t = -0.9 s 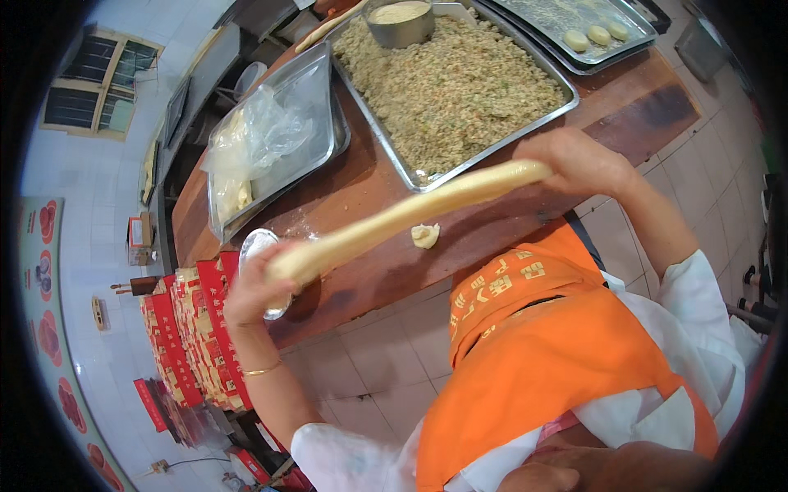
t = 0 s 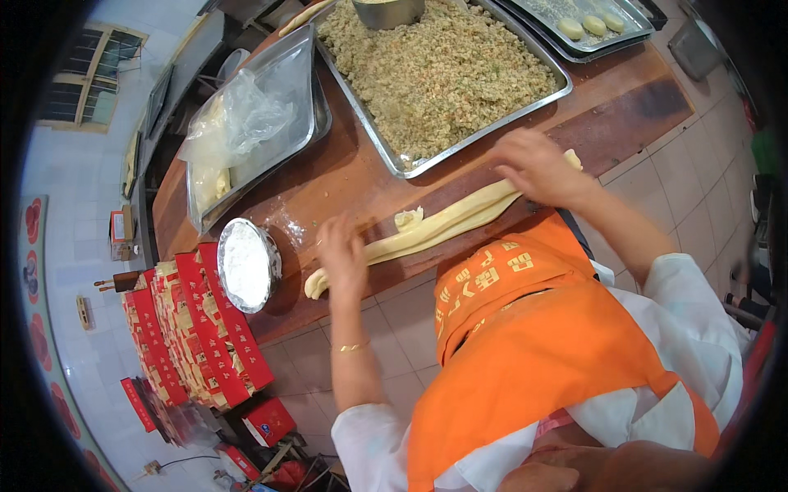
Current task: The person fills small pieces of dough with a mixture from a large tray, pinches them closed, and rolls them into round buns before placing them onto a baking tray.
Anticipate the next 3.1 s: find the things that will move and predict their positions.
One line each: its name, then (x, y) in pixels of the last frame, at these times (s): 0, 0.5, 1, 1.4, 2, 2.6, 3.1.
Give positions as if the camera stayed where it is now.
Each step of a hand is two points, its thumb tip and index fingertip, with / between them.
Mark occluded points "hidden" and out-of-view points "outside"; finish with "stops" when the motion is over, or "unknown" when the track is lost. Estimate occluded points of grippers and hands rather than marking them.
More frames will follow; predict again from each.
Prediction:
long dough strip: (441, 226) (465, 214) (465, 214) (465, 214) (465, 214) (463, 221) (434, 247)
small dough lump: (409, 219) (418, 212) (427, 206) (430, 205) (499, 158) (564, 130) (564, 130)
left hand: (352, 236)/(347, 215) (418, 198)/(414, 192) (420, 202)/(415, 197) (428, 211)/(415, 206) (455, 179)/(454, 169) (443, 191)/(417, 179) (472, 239)/(457, 206)
right hand: (502, 172)/(496, 159) (434, 203)/(425, 186) (444, 195)/(441, 186) (448, 192)/(446, 184) (500, 155)/(495, 147) (451, 193)/(453, 168) (498, 244)/(475, 212)

